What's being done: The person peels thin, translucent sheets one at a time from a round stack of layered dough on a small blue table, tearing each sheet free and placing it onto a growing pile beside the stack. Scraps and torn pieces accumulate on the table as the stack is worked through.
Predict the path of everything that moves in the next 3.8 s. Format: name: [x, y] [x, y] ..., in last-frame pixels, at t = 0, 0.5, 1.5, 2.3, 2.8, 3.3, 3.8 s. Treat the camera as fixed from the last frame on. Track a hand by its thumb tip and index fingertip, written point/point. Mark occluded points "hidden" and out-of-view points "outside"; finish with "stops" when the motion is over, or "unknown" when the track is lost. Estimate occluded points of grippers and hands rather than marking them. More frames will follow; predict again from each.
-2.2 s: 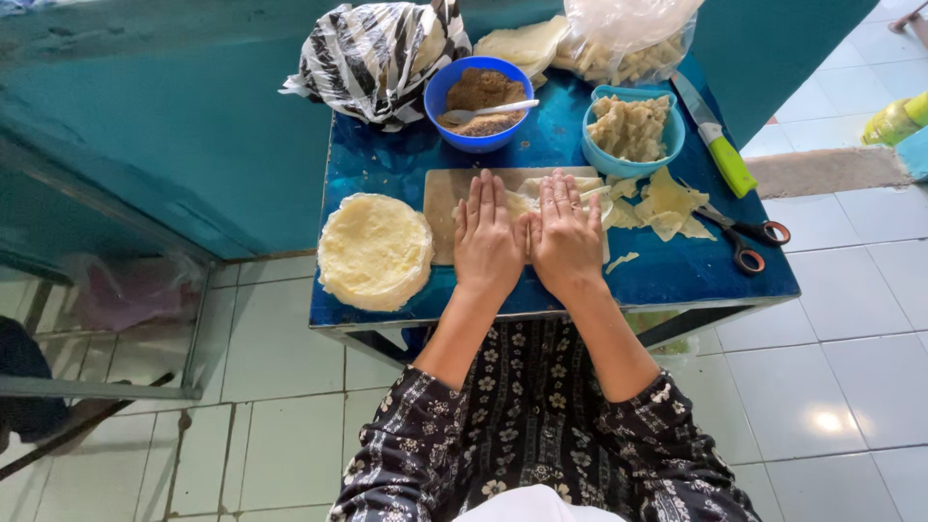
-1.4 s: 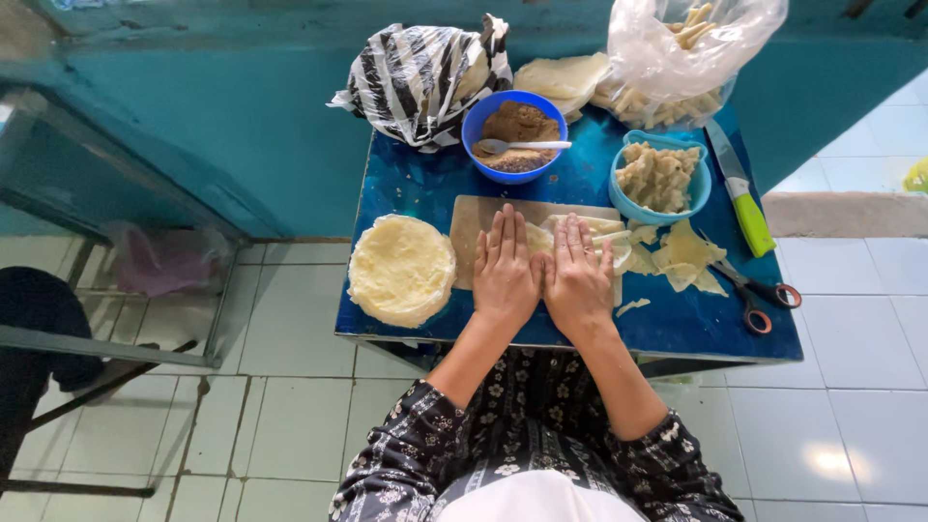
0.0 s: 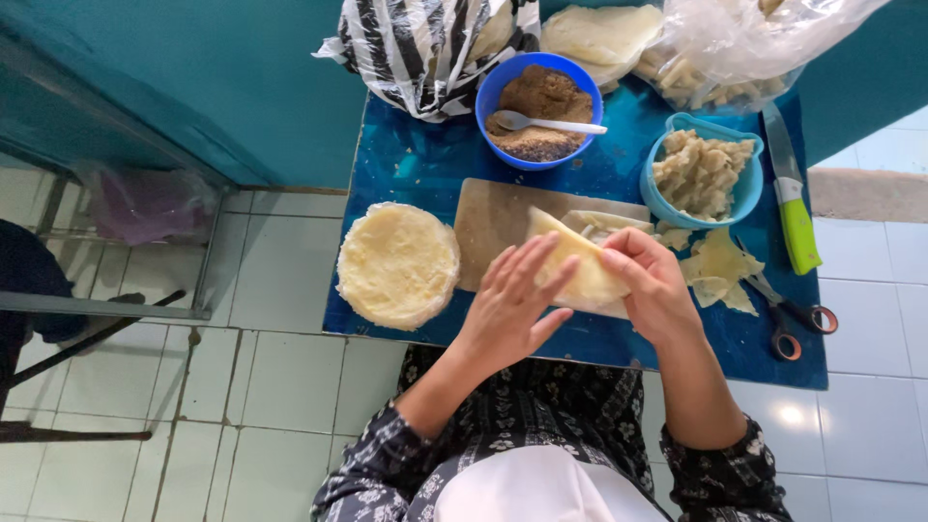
thin pale yellow dough sheet: [577, 265] [601, 282] [595, 288] [588, 298] [573, 284] [578, 294] [735, 208]
thin pale yellow dough sheet: hidden hidden hidden hidden hidden [535, 293] [453, 347]
left hand: [561, 305]/[568, 260] [592, 315]/[589, 267] [562, 262]/[564, 258] [584, 298]/[586, 279] [495, 266]/[506, 266] [523, 283]/[534, 267] [452, 350]/[455, 322]
right hand: [605, 252]/[599, 250] [602, 283]/[602, 263] [625, 286]/[615, 278] [601, 298]/[594, 292] [642, 282]/[627, 274] [622, 285]/[609, 263] [707, 225]/[718, 214]

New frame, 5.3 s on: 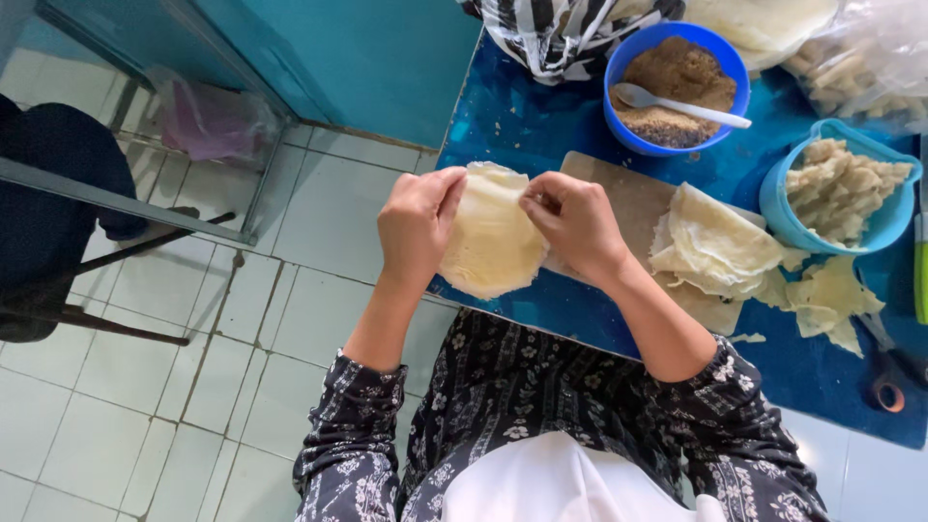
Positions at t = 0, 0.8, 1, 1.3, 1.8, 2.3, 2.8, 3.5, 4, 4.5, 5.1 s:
thin pale yellow dough sheet: [721, 236] [703, 242] [684, 230] [696, 259] [706, 267] [672, 282] [680, 293] [687, 286] [647, 293] [662, 320] [632, 290]
left hand: [462, 182]/[460, 172] [661, 275]/[671, 259] [684, 269]/[690, 265] [620, 243]/[633, 234] [626, 236]/[623, 206] [658, 277]/[643, 254] [669, 305]/[660, 283] [625, 287]/[628, 279] [609, 265]/[650, 248] [647, 305]/[643, 282] [611, 314]/[613, 307]
right hand: [522, 200]/[525, 195] [734, 230]/[734, 232] [713, 255]/[705, 250] [775, 237]/[760, 235] [790, 247]/[777, 233] [701, 281]/[700, 258] [687, 290]/[682, 285] [720, 298]/[716, 291] [635, 351]/[644, 322] [680, 317]/[675, 308] [627, 318]/[640, 300]

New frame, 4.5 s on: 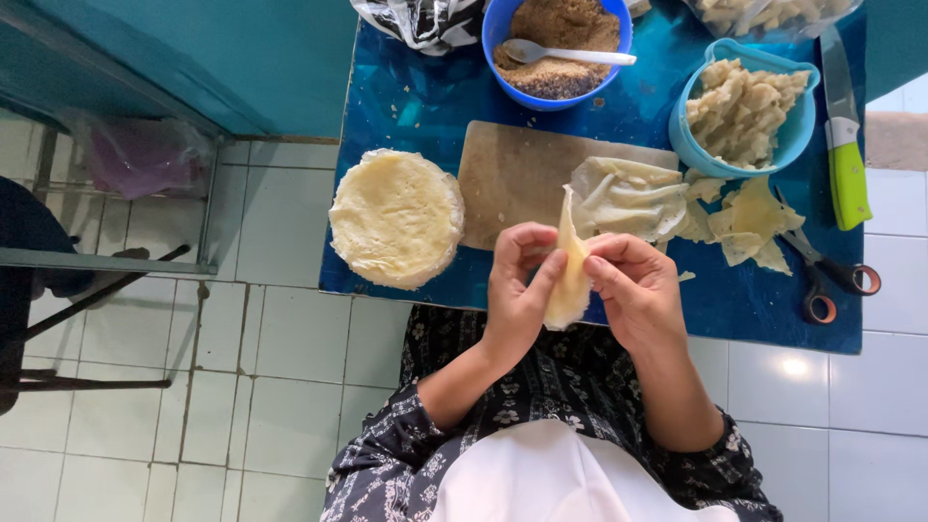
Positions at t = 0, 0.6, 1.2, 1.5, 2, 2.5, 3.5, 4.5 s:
thin pale yellow dough sheet: [567, 268] [533, 243] [538, 269] [525, 287] [527, 273] [686, 200] [567, 158] [581, 166]
thin pale yellow dough sheet: hidden hidden hidden hidden [443, 279] [349, 254] [351, 159] [365, 191]
left hand: [559, 255]/[554, 232] [529, 271]/[532, 265] [476, 257]/[511, 248] [518, 277]/[523, 268] [414, 274]/[421, 276] [293, 229]/[309, 219] [345, 201]/[347, 197] [527, 201]/[515, 156]
right hand: [595, 262]/[589, 253] [541, 272]/[552, 252] [598, 253]/[590, 245] [580, 282]/[565, 264] [603, 240]/[589, 231] [765, 165]/[740, 169] [430, 187]/[407, 181] [622, 154]/[623, 147]

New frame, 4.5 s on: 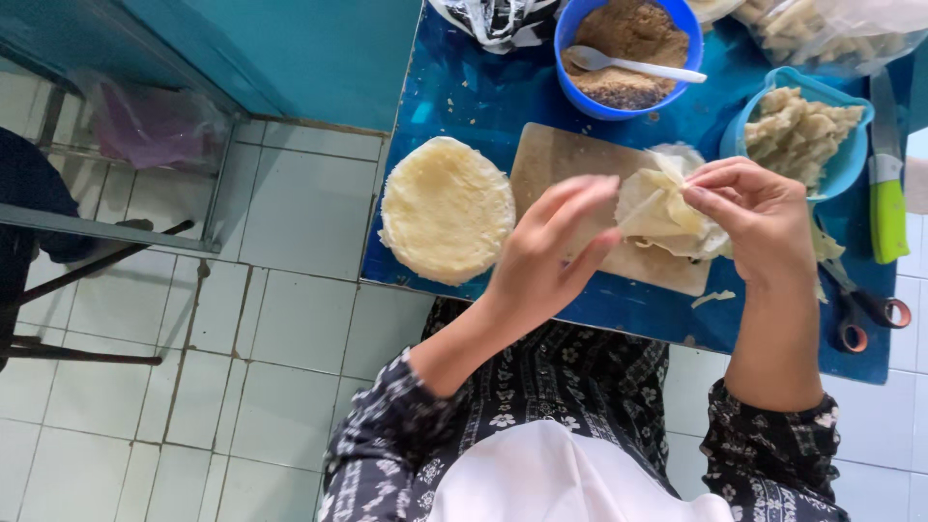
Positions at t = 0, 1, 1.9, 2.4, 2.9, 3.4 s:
thin pale yellow dough sheet: [667, 203] [446, 208] [439, 201] [447, 204] stops
wrinkled translucent dough sheet: [675, 223] [675, 223] [675, 223] [665, 207] [656, 223] [539, 202]
left hand: [615, 235]/[613, 191] [430, 170]/[419, 167] [412, 176]/[407, 158] [413, 204]/[405, 182] [649, 214]/[652, 190] [498, 186]/[500, 181]
right hand: [694, 191]/[695, 184] [489, 183]/[494, 189] [478, 264]/[470, 254] [640, 252]/[650, 237] [716, 200]/[697, 197] [601, 177]/[604, 164]

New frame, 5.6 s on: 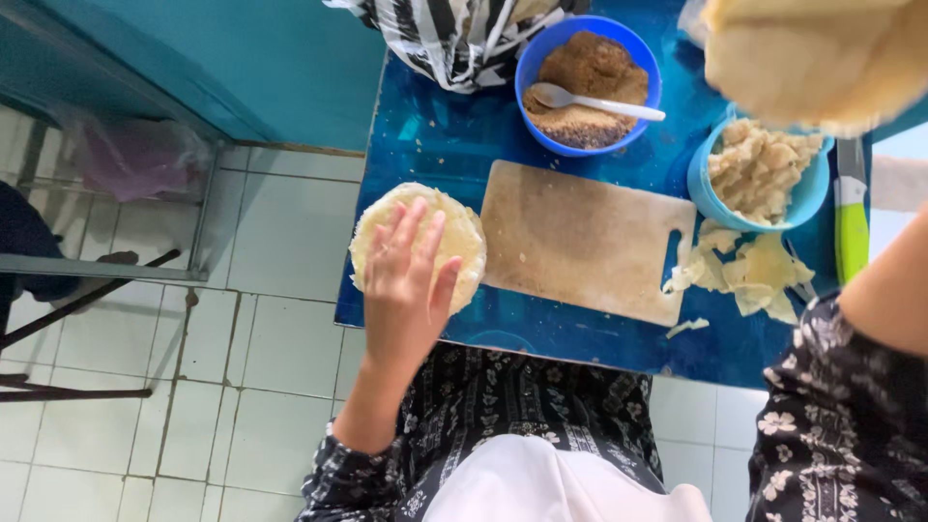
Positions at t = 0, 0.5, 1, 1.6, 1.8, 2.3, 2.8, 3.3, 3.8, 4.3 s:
round stack of layered dough: hidden [571, 271] [609, 297] [646, 248] [645, 260] stops
thin pale yellow dough sheet: hidden hidden [573, 268] [509, 238] [522, 249] [566, 258] [557, 281] [555, 283] [593, 287] [653, 260]
left hand: [463, 261]/[443, 215] [539, 274]/[561, 253] [537, 268]/[566, 247] [461, 251]/[491, 218] [491, 267]/[518, 239] [561, 313]/[550, 278] [528, 292]/[537, 284] [549, 285]/[537, 248] [518, 274]/[527, 264] [452, 251]/[463, 242]

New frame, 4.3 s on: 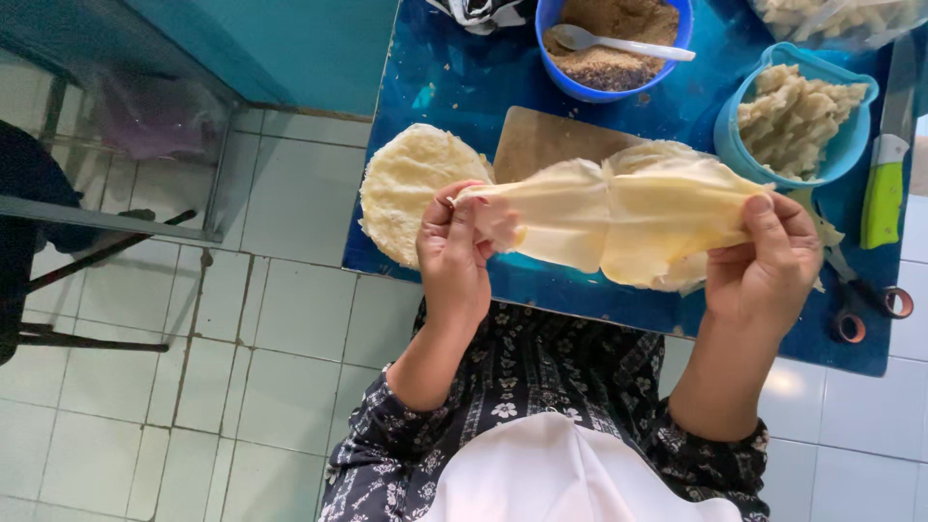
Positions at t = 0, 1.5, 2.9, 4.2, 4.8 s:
thin pale yellow dough sheet: [539, 213] [400, 186] [417, 183] stops
thin pale yellow dough sheet: [674, 220] [656, 193] [594, 217] [457, 230] [595, 252]
left hand: [464, 202]/[476, 193] [392, 245]/[405, 236] [552, 224]/[585, 218] [392, 206]/[397, 194] [553, 279]/[552, 242]
right hand: [764, 201]/[763, 198] [471, 241]/[458, 232] [609, 261]/[605, 251] [498, 188]/[486, 191] [673, 240]/[671, 223]

